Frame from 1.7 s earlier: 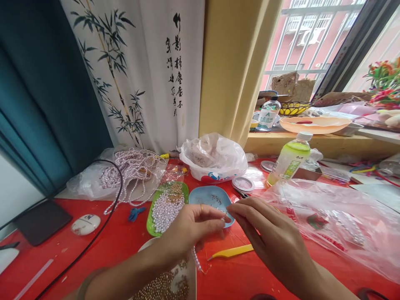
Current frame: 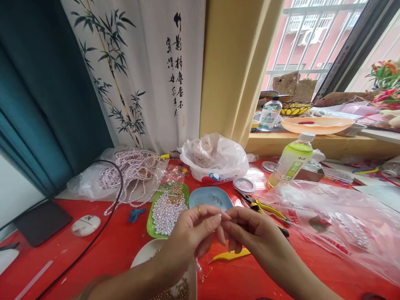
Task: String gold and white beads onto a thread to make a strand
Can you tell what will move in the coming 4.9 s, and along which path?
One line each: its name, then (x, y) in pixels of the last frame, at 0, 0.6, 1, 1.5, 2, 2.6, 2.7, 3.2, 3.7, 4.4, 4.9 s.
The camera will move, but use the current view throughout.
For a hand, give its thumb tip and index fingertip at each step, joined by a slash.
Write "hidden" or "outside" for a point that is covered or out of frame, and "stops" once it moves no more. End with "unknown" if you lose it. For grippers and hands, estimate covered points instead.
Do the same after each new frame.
gold and white bead strand: (197, 260) (197, 259) (196, 257) (198, 248) (200, 246) (200, 248) (199, 246) (196, 250) (194, 253) (195, 253) (193, 257)
left hand: (220, 217)/(229, 218) (221, 217)/(225, 224) (219, 212)/(228, 220) (221, 221)/(229, 232) (221, 220)/(229, 236) (221, 224)/(227, 231) (222, 223)/(227, 231) (222, 229)/(222, 234) (223, 228)/(223, 235) (225, 229)/(231, 234) (227, 226)/(229, 233)
right hand: (221, 221)/(223, 232) (227, 226)/(229, 245) (238, 216)/(223, 207) (232, 221)/(219, 221) (229, 227)/(233, 234) (236, 221)/(240, 232) (235, 222)/(238, 232) (233, 224)/(236, 233) (232, 224)/(235, 233) (236, 217)/(236, 225) (237, 216)/(237, 223)

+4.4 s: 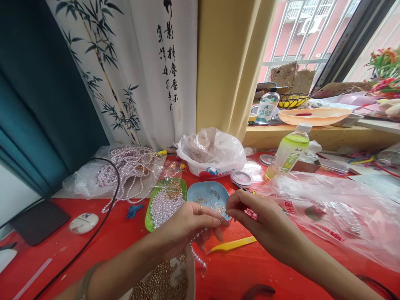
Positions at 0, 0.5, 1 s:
left hand: (221, 221)/(228, 226) (223, 218)/(226, 225) (221, 212)/(226, 218)
right hand: (233, 209)/(233, 217) (234, 208)/(233, 215) (232, 202)/(230, 207)

